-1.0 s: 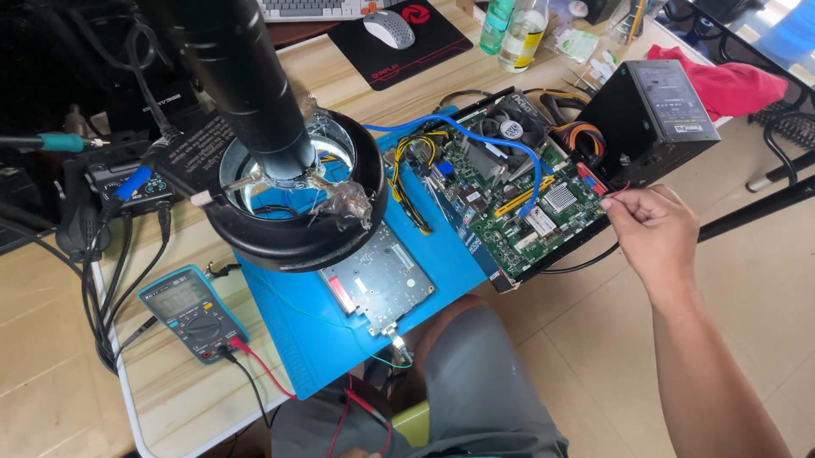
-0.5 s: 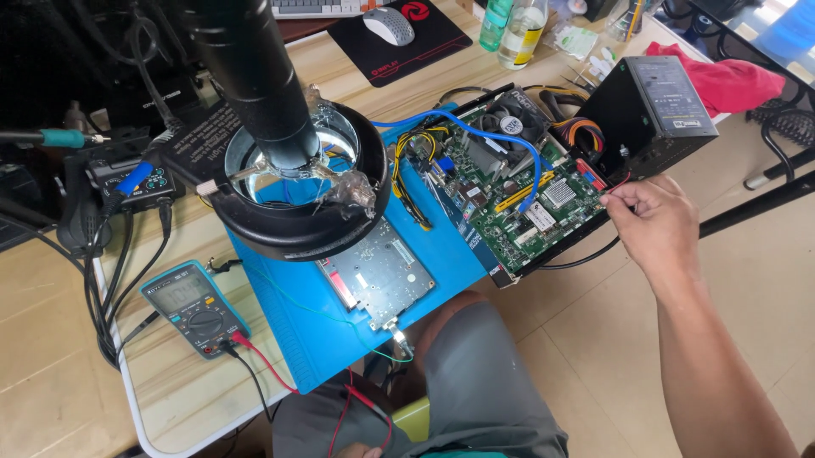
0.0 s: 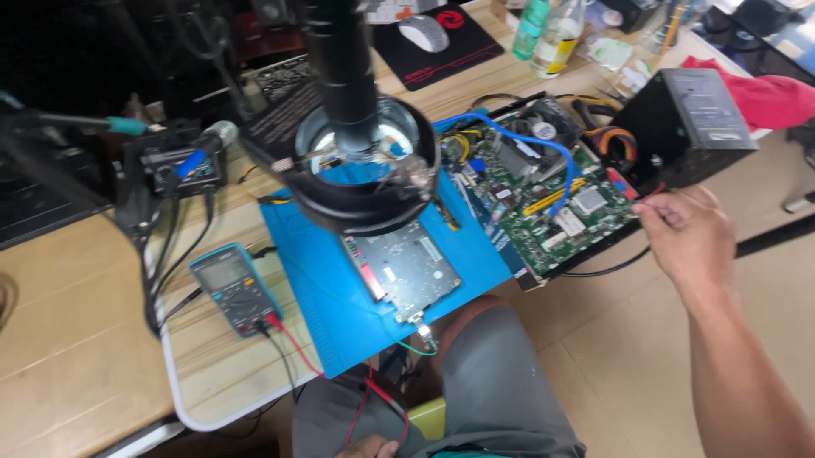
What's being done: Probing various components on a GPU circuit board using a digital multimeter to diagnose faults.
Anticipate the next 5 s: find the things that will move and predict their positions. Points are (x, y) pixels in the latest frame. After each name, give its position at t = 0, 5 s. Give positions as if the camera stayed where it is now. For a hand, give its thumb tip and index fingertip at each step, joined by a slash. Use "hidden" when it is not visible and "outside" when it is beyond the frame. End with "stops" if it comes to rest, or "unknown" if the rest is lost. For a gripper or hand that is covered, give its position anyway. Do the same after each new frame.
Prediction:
right hand: (638, 204)/(644, 206) (707, 268)/(698, 279)

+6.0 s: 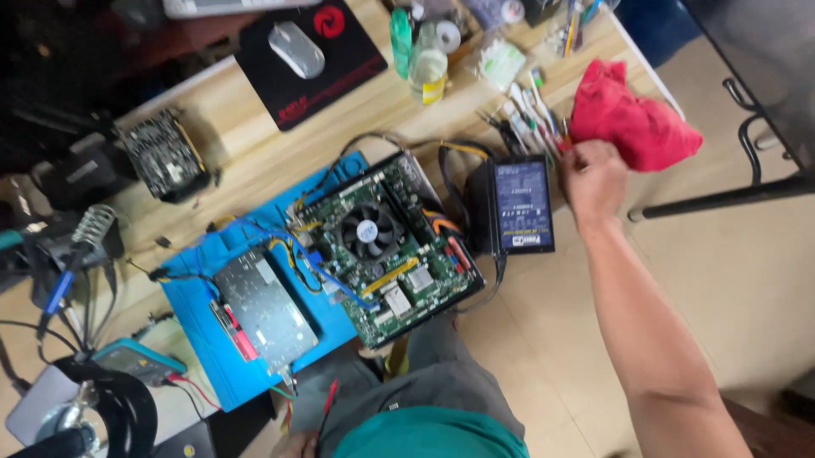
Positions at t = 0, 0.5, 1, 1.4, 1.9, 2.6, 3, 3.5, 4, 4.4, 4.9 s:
red-handled screwdriver: (563, 144) (663, 218) (516, 288) (502, 295) (497, 323) (487, 321) (541, 362) outside (330, 393) (347, 338) (331, 314)
red multimeter probe: (327, 407) (328, 402) (342, 408) (345, 404) (352, 398) (352, 395) (352, 392) (335, 389) (308, 398) (292, 403) (291, 426)
left hand: (315, 433)/(316, 412) (320, 431)/(322, 429) (333, 439)/(338, 434) (338, 435)/(340, 429) (344, 427)/(346, 421) (345, 424)/(347, 420) (342, 425)/(345, 421) (321, 418)/(325, 413) (297, 404)/(300, 393) (278, 440)/(283, 433) unknown
right hand: (573, 152)/(573, 156) (676, 214)/(691, 208) (521, 295)/(525, 281) (506, 301)/(512, 290) (499, 336)/(509, 326) (489, 334)/(496, 325) (544, 374)/(559, 368) (419, 451)/(411, 438) (344, 434)/(339, 419) (338, 380)/(336, 384) (319, 359)/(315, 354)

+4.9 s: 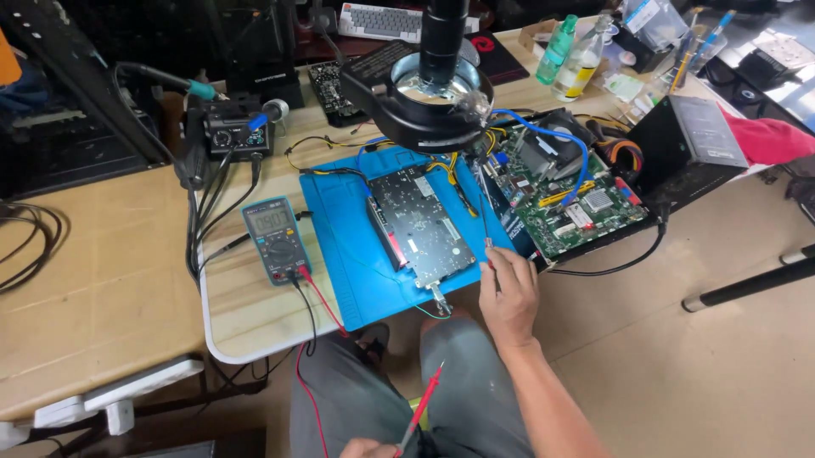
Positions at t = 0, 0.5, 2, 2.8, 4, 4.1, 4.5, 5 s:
red multimeter probe: (426, 360) (447, 372) (457, 253) (451, 253) stops
right hand: (487, 262)/(486, 252) (456, 377)/(454, 359) (446, 247)/(441, 249) (440, 250)/(437, 249) (441, 249)/(435, 252) stops

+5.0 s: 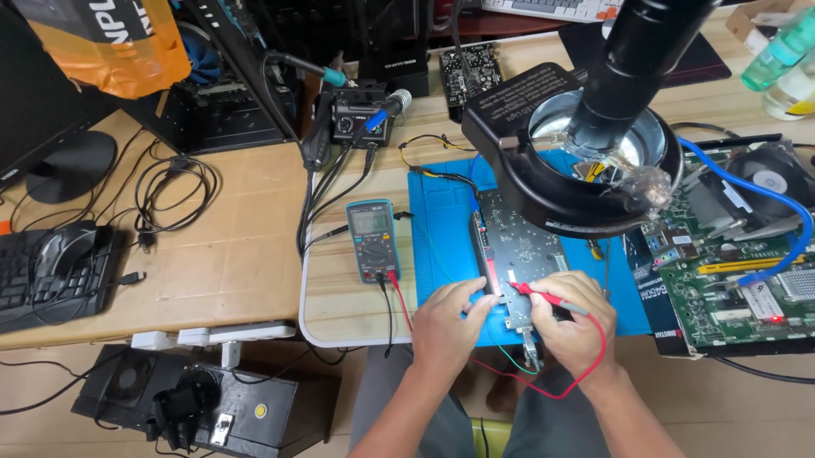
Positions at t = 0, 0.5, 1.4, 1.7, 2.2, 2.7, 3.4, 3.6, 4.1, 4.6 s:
left hand: (492, 298)/(482, 281) (347, 364)/(363, 353) (173, 347)/(150, 352) (179, 343)/(154, 352) (197, 333)/(158, 344) (197, 334)/(158, 347) stops

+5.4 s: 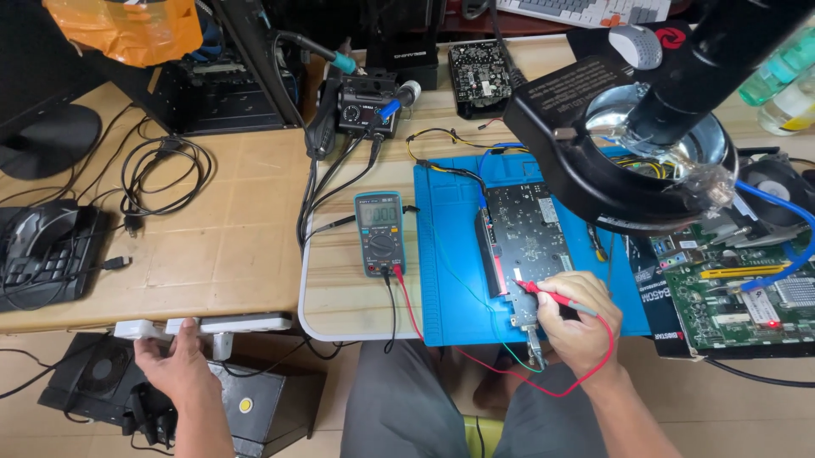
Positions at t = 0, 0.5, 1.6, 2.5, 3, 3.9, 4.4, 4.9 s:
red multimeter probe: (558, 299) (558, 298) (558, 297) (523, 370) (479, 319) (584, 333) (575, 307) (565, 306)
left hand: (187, 320)/(145, 335) (186, 320)/(144, 336) (187, 320)/(148, 332) (448, 378)/(457, 359) (489, 324)/(499, 310) (509, 383)/(507, 358) (208, 368)/(196, 362) unknown
right hand: (548, 289)/(540, 290) (550, 290)/(539, 290) (547, 286)/(540, 288) (522, 365)/(509, 347) (543, 350)/(542, 339) (563, 324)/(562, 317) (563, 292)/(557, 291) (554, 295)/(546, 296)

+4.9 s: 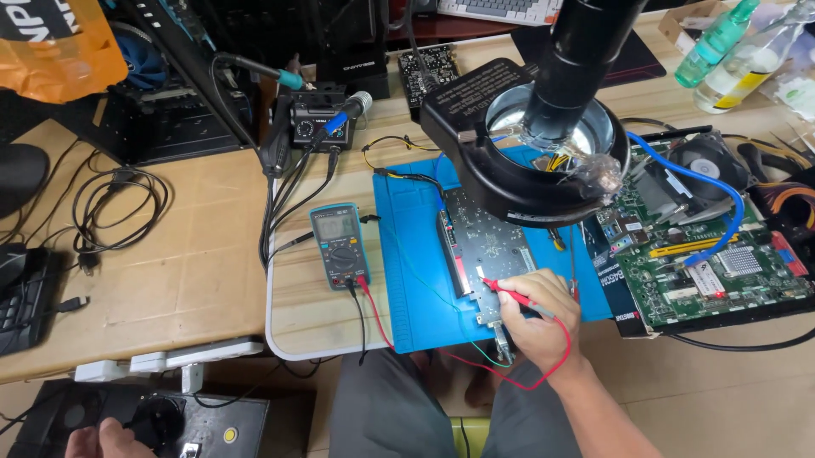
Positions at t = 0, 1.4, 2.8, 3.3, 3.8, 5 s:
red multimeter probe: (520, 298) (516, 299) (512, 296) (530, 282) (516, 228) (458, 245)
right hand: (508, 288)/(500, 290) (502, 285)/(494, 289) (501, 282)/(492, 287) (520, 277)/(512, 271) (524, 226)/(511, 220) (528, 270)/(523, 263)

